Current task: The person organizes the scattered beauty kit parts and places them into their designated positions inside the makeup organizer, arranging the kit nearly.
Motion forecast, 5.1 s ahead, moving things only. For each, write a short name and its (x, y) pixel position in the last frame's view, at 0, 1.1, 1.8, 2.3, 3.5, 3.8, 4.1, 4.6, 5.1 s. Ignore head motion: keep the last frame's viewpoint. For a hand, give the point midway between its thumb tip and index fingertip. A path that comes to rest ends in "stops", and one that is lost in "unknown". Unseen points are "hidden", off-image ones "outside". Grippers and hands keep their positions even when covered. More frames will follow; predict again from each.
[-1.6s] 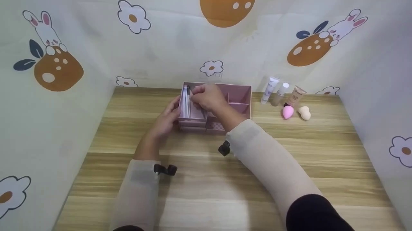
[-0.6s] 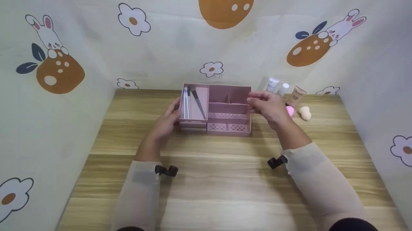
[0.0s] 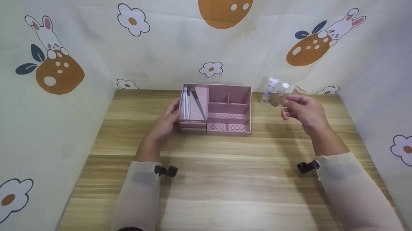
beige gourd-shaped makeup sponge: (305, 113) (305, 113) (306, 113) (308, 114) (277, 115) (264, 115) (253, 115) (234, 117) (221, 119)
right hand: (281, 102) (311, 107) (304, 115) (305, 115) (276, 117) (264, 118) (253, 118) (234, 120) (221, 122)

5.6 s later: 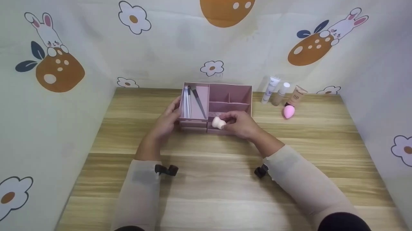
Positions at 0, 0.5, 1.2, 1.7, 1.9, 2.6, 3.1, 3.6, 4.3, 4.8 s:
right hand: (218, 125) (220, 127) (223, 127) (225, 126) (233, 122) (268, 113) (289, 108) (289, 113) (286, 114) (280, 114)

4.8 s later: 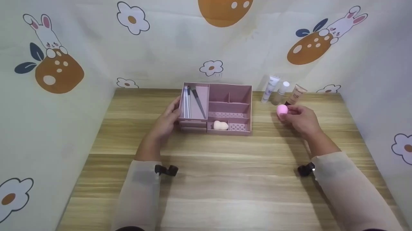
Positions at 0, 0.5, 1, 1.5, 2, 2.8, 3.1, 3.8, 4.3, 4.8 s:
pink teardrop makeup sponge: (282, 111) (271, 111) (258, 114) (244, 117) (239, 121) (236, 125) stops
right hand: (280, 113) (269, 114) (256, 116) (245, 120) (239, 124) (236, 127) (235, 127) (239, 125) (255, 117) (285, 97)

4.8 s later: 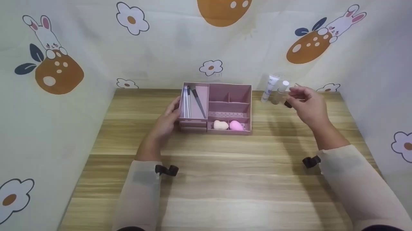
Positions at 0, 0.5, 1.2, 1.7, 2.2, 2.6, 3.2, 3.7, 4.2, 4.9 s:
tan BB cream tube with black cap: (293, 96) (293, 96) (294, 95) (296, 98) (295, 98) (282, 99) (265, 97) (248, 89) (228, 86) (216, 93)
right hand: (285, 96) (304, 85) (296, 91) (299, 92) (298, 92) (285, 91) (269, 85) (251, 78) (232, 74) (216, 84)

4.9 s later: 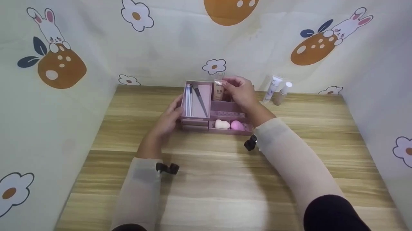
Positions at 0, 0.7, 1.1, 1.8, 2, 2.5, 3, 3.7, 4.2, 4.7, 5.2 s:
right hand: (219, 83) (218, 90) (220, 88) (241, 86) (250, 86) (274, 86) (289, 84) (284, 91) (279, 93) (283, 89) (286, 88)

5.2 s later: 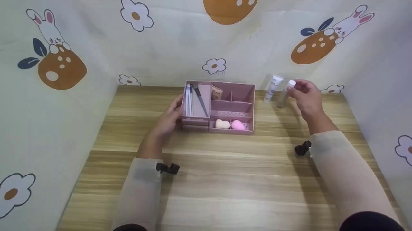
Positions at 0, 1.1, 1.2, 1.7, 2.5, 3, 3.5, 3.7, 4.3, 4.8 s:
small foundation bottle with white cap: (286, 94) (269, 89) (266, 88) (252, 87) (245, 89) (241, 92) (240, 95) stops
right hand: (287, 87) (269, 80) (267, 79) (253, 79) (245, 82) (241, 87) (238, 92) (238, 93) (242, 91) (256, 86)

